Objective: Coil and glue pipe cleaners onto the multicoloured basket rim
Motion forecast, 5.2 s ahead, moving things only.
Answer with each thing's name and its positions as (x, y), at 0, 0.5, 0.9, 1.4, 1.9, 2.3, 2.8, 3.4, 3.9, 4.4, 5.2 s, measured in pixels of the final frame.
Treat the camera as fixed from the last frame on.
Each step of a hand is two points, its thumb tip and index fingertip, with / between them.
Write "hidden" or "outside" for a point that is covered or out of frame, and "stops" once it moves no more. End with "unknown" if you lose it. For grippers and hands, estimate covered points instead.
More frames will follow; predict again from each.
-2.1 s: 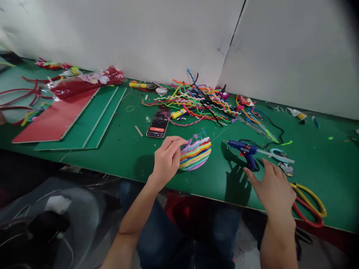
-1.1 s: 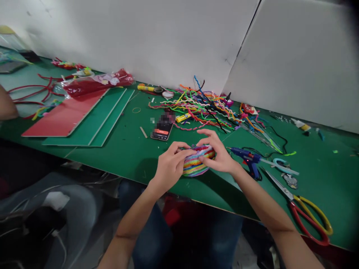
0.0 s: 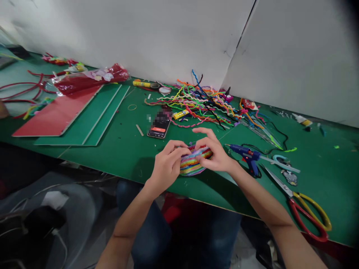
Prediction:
multicoloured pipe cleaner basket: (192, 161) (192, 161) (192, 162) (192, 161) (192, 161) (192, 162) (192, 161) (193, 161) (194, 158) (191, 143) (192, 138)
left hand: (179, 152)/(191, 154) (179, 152)/(190, 154) (178, 152)/(188, 155) (178, 152)/(189, 155) (180, 153)/(192, 155) (180, 153)/(192, 155) (179, 153)/(190, 156) (180, 153)/(190, 154) (187, 156)/(189, 147) (188, 158)/(193, 157) (178, 146)/(181, 145)
right hand: (196, 158)/(195, 152) (197, 158)/(193, 152) (197, 158)/(195, 153) (197, 158)/(194, 154) (197, 158)/(194, 155) (198, 158)/(196, 155) (198, 159)/(197, 156) (197, 159)/(193, 152) (197, 159)/(197, 143) (219, 131)/(220, 126) (221, 125)/(225, 125)

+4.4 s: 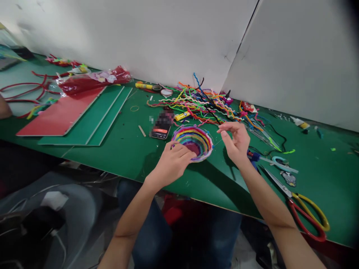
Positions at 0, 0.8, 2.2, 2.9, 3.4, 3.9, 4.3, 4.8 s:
pale pink pipe cleaner: hidden hidden (209, 89) (231, 164) (244, 205) (232, 199) (238, 198) (234, 198)
left hand: (190, 159)/(195, 157) (181, 146)/(184, 145) (179, 143)/(182, 144) (177, 163)/(167, 140) (202, 186)/(203, 178) (203, 185)/(204, 182) (212, 187)/(213, 183) (209, 185)/(210, 184)
right hand: (221, 133)/(221, 128) (223, 126)/(226, 127) (228, 79)/(225, 84) (288, 178)/(276, 176) (314, 242)/(295, 230) (272, 202)/(266, 197) (220, 192)/(218, 181) (215, 191)/(210, 187)

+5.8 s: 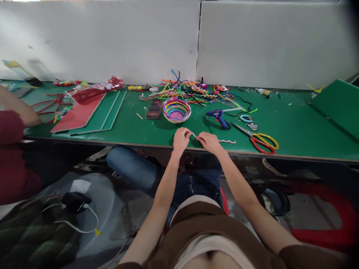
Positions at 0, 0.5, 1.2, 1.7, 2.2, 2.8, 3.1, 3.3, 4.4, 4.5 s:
pale pink pipe cleaner: (212, 140) (213, 141) (212, 141) (217, 129) (214, 137) (212, 128) (209, 138) (207, 142) (200, 140) (200, 141)
left hand: (189, 133)/(190, 135) (192, 139)/(194, 135) (194, 140)/(195, 141) (195, 140)/(191, 144) (194, 162)/(208, 182) (190, 142)/(193, 137) (192, 148)/(196, 148) (193, 148)/(193, 149) (188, 142)/(191, 141) (188, 142)/(190, 142)
right hand: (197, 138)/(196, 141) (199, 140)/(199, 142) (199, 141)/(199, 144) (201, 136)/(197, 137) (193, 154)/(193, 155) (200, 136)/(197, 134) (200, 143)/(200, 144) (200, 146)/(199, 146) (200, 143)/(202, 142) (200, 143)/(202, 142)

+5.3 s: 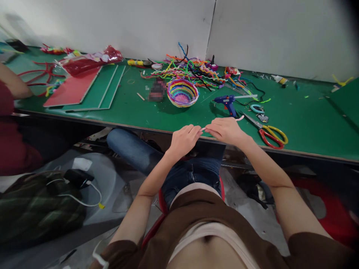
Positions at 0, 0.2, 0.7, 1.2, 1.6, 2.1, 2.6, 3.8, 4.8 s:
pale pink pipe cleaner: (206, 129) (207, 130) (207, 130) (205, 126) (203, 126) (200, 124) (202, 130) (201, 133) (194, 127)
left hand: (202, 132)/(199, 131) (201, 133)/(196, 134) (200, 131)/(196, 133) (198, 127)/(195, 129) (196, 127)/(192, 130) (193, 126)/(191, 128) (198, 134)/(193, 143) (194, 131)/(198, 128) (190, 126)/(186, 132)
right hand: (206, 131)/(207, 130) (206, 132)/(209, 131) (208, 132)/(209, 131) (206, 129)/(207, 128) (205, 129)/(205, 128) (203, 127)/(203, 127) (203, 129)/(208, 128) (201, 130)/(203, 140) (198, 130)/(204, 131)

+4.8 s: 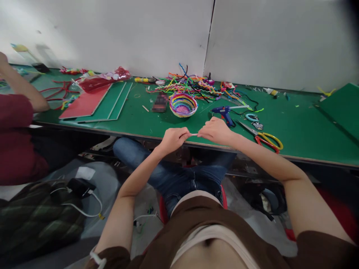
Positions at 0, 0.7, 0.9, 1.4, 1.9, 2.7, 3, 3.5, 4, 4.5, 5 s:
pale pink pipe cleaner: (194, 134) (197, 134) (199, 133) (200, 144) (196, 140) (203, 141) (200, 151) (198, 137) (202, 132) (203, 136) (201, 139)
left hand: (190, 134)/(187, 139) (197, 134)/(193, 137) (198, 134)/(194, 137) (200, 146)/(195, 155) (201, 142)/(199, 138) (204, 142)/(204, 144) (207, 151)/(203, 159) (203, 139)/(201, 140) (205, 132)/(204, 134) (207, 135)/(204, 138) (205, 139)/(202, 141)
right hand: (197, 137)/(203, 139) (202, 134)/(204, 144) (205, 132)/(210, 140) (206, 140)/(209, 142) (208, 134)/(212, 139) (215, 130)/(223, 146) (213, 153)/(225, 150) (220, 127)/(222, 142) (226, 127)/(219, 135) (226, 128)/(221, 137) (227, 136)/(220, 143)

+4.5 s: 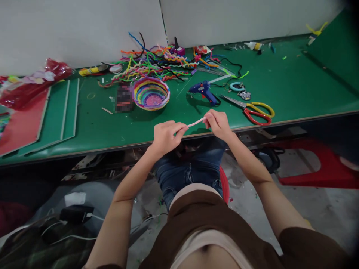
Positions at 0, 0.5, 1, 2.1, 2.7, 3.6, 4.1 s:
pale pink pipe cleaner: (183, 128) (181, 135) (179, 134) (191, 119) (186, 114) stops
blue hot glue gun: (203, 89) (203, 89) (203, 89) (203, 89) (203, 89) (186, 104) (182, 109)
left hand: (187, 127)/(186, 130) (185, 133)/(184, 136) (181, 133)/(182, 134) (163, 125)/(163, 128) (157, 107)/(153, 91) (155, 105)/(155, 110) (157, 105)/(155, 111)
right hand: (207, 112)/(205, 124) (209, 125)/(205, 133) (207, 126)/(204, 126) (228, 109)/(229, 112) (221, 96)/(226, 89) (178, 110)/(184, 107) (177, 113)/(182, 111)

